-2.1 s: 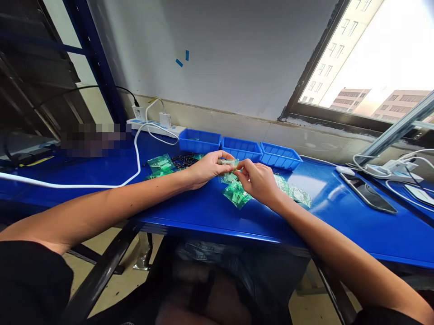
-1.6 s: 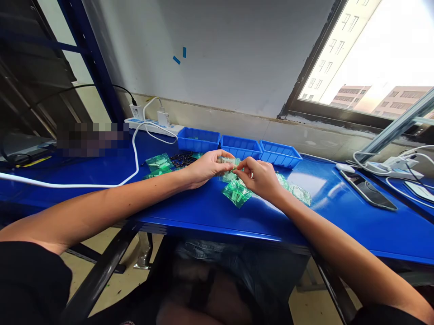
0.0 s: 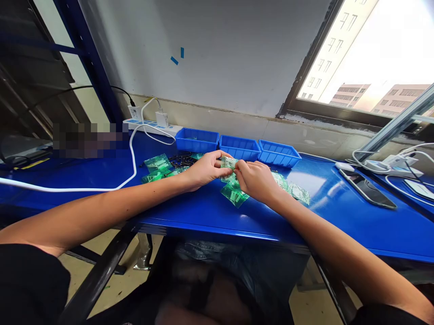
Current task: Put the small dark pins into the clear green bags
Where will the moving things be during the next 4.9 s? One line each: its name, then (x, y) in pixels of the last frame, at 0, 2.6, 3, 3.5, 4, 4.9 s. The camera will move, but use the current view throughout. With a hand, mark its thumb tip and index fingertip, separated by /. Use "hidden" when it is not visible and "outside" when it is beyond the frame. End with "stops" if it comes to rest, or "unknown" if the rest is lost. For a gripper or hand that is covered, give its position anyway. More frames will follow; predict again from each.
small clear green bag: (229, 163) (225, 154) (227, 162) (229, 164) (227, 169) (229, 165)
left hand: (237, 174)/(234, 162) (225, 158)/(226, 154) (231, 155)/(223, 158) (228, 160)/(228, 163) (225, 165)/(225, 168) (231, 169)/(229, 169)
right hand: (237, 172)/(238, 174) (246, 211)/(246, 203) (234, 153)/(228, 164) (231, 163)/(226, 165) (230, 167)/(227, 169) (235, 162)/(234, 165)

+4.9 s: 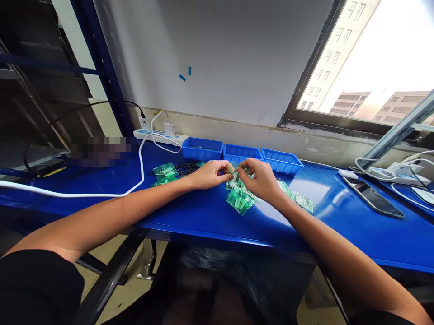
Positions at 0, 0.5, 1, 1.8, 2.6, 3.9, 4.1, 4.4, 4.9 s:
left hand: (234, 177)/(233, 177) (234, 178)/(231, 179) (235, 177)/(232, 177) (237, 179)/(234, 181) (230, 181)/(229, 182) (228, 178)/(223, 182) stops
right hand: (238, 170)/(237, 173) (237, 172)/(235, 176) (236, 173)/(245, 181) (235, 172)/(238, 176) (231, 174)/(234, 179) stops

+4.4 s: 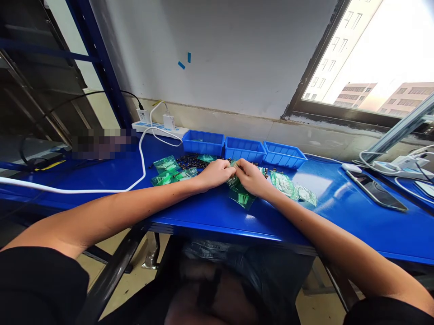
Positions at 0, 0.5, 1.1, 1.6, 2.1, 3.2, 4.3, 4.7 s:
right hand: (234, 168)/(238, 172) (234, 168)/(239, 173) (238, 163)/(240, 167) (235, 166)/(239, 170) (234, 166)/(239, 170) (234, 166)/(238, 169) (234, 165)/(237, 166) (235, 164)/(237, 161)

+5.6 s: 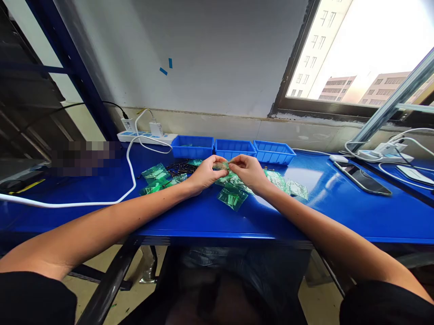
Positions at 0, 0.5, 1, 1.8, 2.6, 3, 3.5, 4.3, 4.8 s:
left hand: (228, 172)/(226, 163) (224, 173)/(223, 160) (232, 176)/(226, 163) (224, 172)/(225, 164) (221, 176)/(223, 170) (223, 175)/(223, 169) (219, 170)/(218, 175) (219, 175)/(219, 177) (223, 175)/(219, 177)
right hand: (228, 165)/(228, 166) (224, 168)/(223, 167) (227, 170)/(228, 175) (226, 169)/(225, 172) (226, 172)/(223, 175) (227, 172)/(223, 176) (226, 167)/(223, 171) (225, 170)/(224, 174) (227, 171)/(225, 174)

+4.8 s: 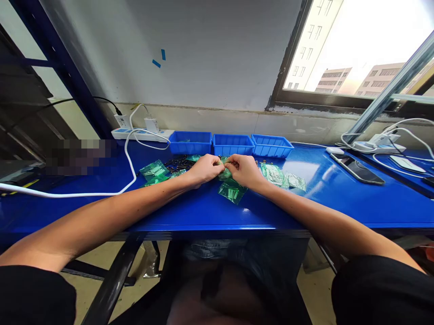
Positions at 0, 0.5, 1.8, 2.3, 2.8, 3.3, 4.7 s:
small clear green bag: (224, 164) (224, 163) (223, 160) (225, 158) (223, 156) (224, 155) (225, 158)
left hand: (222, 170)/(218, 172) (221, 168)/(219, 172) (227, 166)/(228, 166) (228, 163)/(229, 162) (228, 162)/(229, 164) (234, 160)/(229, 165) (231, 166)/(228, 171)
right hand: (226, 165)/(224, 169) (227, 164)/(224, 167) (228, 161)/(227, 161) (231, 154)/(231, 152) (226, 158)/(227, 158) (231, 156)/(234, 164) (234, 155)/(232, 160)

